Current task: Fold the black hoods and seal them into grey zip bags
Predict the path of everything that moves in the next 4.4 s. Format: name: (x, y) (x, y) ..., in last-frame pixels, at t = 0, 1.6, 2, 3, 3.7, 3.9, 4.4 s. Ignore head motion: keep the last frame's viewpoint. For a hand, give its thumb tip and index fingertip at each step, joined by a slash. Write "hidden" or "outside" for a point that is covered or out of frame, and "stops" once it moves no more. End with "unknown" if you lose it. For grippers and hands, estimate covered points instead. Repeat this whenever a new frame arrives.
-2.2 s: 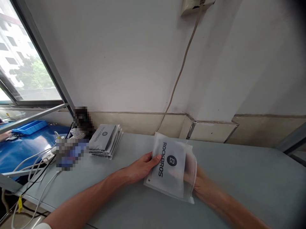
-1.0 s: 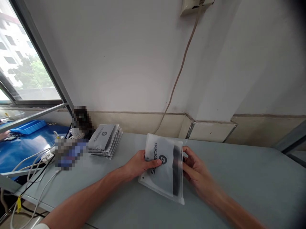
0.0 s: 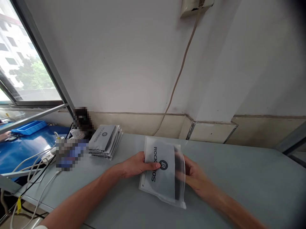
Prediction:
grey ROCKBROS zip bag: (163, 170) (168, 178) (166, 176) (154, 152) (166, 167) (165, 171) (163, 174)
folded black hood: (166, 172) (171, 179) (167, 177) hidden hidden hidden hidden
left hand: (162, 166)/(163, 166) (162, 162)/(166, 170) (164, 170)/(166, 169) (150, 144)/(149, 142) (155, 151)/(151, 149) (153, 149)/(150, 151) (150, 145)/(143, 151)

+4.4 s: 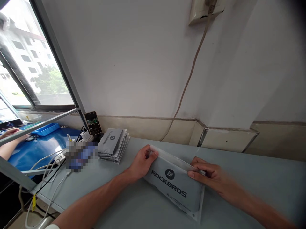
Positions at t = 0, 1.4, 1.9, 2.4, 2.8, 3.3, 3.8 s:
grey ROCKBROS zip bag: (174, 183) (185, 210) (192, 194) (191, 165) (165, 161) (164, 161) (165, 165)
left hand: (159, 151)/(152, 157) (180, 179)/(173, 181) (167, 172)/(162, 173) (168, 164)/(163, 157) (158, 149)/(155, 150) (159, 152)/(154, 150) (164, 155)/(157, 143)
right hand: (187, 170)/(197, 182) (174, 181)/(181, 190) (195, 156)/(197, 165) (211, 153)/(210, 158) (177, 178)/(178, 180) (179, 172)/(179, 180) (181, 168)/(179, 172)

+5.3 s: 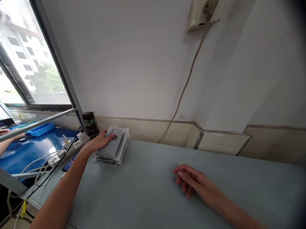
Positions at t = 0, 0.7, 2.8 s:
left hand: (114, 133)/(108, 132) (153, 174)/(158, 169) (112, 133)/(109, 134)
right hand: (177, 169)/(174, 176) (179, 167)/(177, 173) (174, 179)/(170, 164)

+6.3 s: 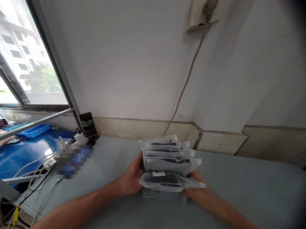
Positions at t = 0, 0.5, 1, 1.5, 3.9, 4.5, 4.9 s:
grey ROCKBROS zip bag: (167, 186) (168, 188) (167, 194) (169, 190) (161, 170) stops
stack of grey zip bags: (167, 162) (169, 162) (171, 167) (173, 165) (163, 181) stops
left hand: (164, 188)/(158, 151) (163, 182)/(157, 150) (157, 168)/(154, 155) (168, 195)/(160, 156) (151, 156)/(143, 144) (151, 157)/(143, 145) (151, 158)/(146, 145)
right hand: (172, 180)/(168, 162) (173, 173)/(168, 160) (172, 178)/(167, 159) (176, 168)/(174, 152) unknown

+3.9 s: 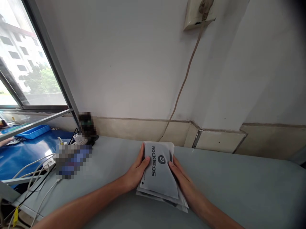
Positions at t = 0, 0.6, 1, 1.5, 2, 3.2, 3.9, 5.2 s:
grey ROCKBROS zip bag: (159, 169) (159, 170) (159, 170) (159, 170) (169, 166) (161, 178) (165, 177) (169, 201)
stack of grey zip bags: (161, 180) (161, 180) (160, 180) (160, 180) (156, 185) (112, 155) (109, 152) (110, 152)
left hand: (149, 155)/(142, 143) (149, 157)/(142, 145) (150, 157)/(145, 144) (151, 159)/(146, 145) (149, 159)/(148, 148) (116, 144)/(111, 132) (130, 161)/(136, 159) (161, 190)/(156, 189)

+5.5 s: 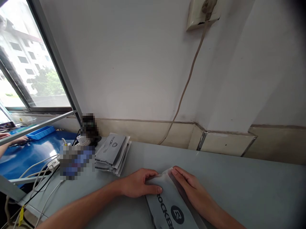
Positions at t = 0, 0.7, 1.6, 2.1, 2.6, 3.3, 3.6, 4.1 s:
grey ROCKBROS zip bag: (172, 205) (163, 209) (160, 176) (166, 200) (164, 203) (162, 176) (158, 170) (153, 167)
folded black hood: hidden hidden hidden hidden hidden (169, 176) (184, 169) (188, 164)
left hand: (165, 192)/(162, 190) (166, 182)/(154, 189) (139, 149)/(137, 160) (152, 161)/(147, 171) (155, 163)/(154, 168) (151, 160)/(144, 145) (146, 157)/(144, 147) (146, 162)/(146, 148)
right hand: (170, 168)/(174, 182) (165, 175)/(168, 186) (184, 159)/(185, 168) (172, 176)/(165, 181) (165, 205)/(167, 211) (175, 167)/(167, 164) (187, 161)/(182, 156) (194, 158)/(194, 152)

